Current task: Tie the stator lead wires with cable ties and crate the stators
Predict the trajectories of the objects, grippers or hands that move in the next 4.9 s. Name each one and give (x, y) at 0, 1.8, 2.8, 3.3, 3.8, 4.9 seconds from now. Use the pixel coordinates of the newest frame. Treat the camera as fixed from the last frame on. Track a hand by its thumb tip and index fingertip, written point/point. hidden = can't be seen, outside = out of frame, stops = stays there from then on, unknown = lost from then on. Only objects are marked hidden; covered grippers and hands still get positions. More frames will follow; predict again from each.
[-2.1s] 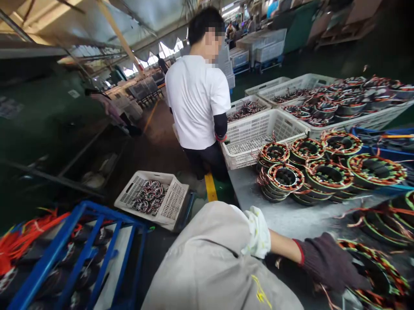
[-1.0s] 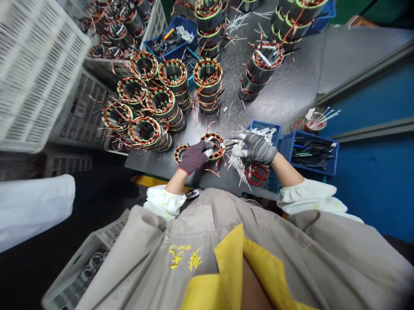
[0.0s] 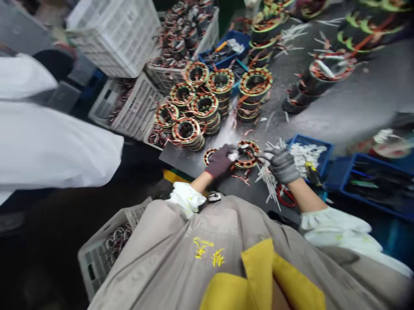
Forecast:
left hand: (239, 154)/(238, 149) (251, 145)/(251, 142) (251, 145)/(251, 143) (252, 164)/(250, 153) (220, 164)/(216, 160) (246, 147)/(244, 143)

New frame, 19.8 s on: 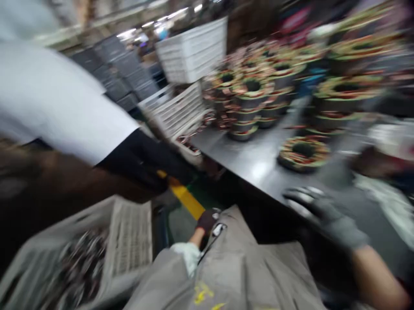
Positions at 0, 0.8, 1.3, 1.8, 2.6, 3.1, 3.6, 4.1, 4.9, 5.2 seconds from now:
copper-wound stator ring: (303, 155) (305, 146) (305, 163) (306, 166) (303, 160) (310, 164) stops
left hand: (220, 212)/(218, 211) (295, 155)/(301, 144) (290, 142)/(291, 144) unknown
right hand: (284, 197)/(276, 194) (337, 187)/(335, 175) (354, 152)/(344, 155) outside (290, 175)/(293, 175) (383, 175)/(357, 190) (402, 135)/(401, 134) outside outside (390, 236)/(378, 236)

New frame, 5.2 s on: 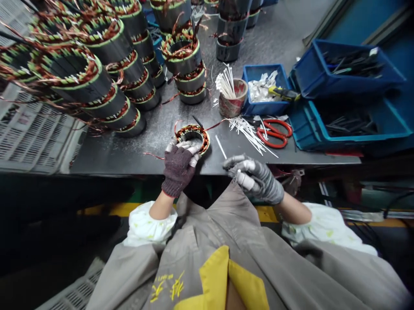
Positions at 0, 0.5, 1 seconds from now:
white cable tie: (221, 148) (210, 154) (208, 158)
left hand: (197, 155)/(200, 149) (196, 152)/(198, 145) (195, 149)/(194, 138)
right hand: (236, 176)/(233, 179) (218, 172)/(215, 177) (215, 173)/(213, 175)

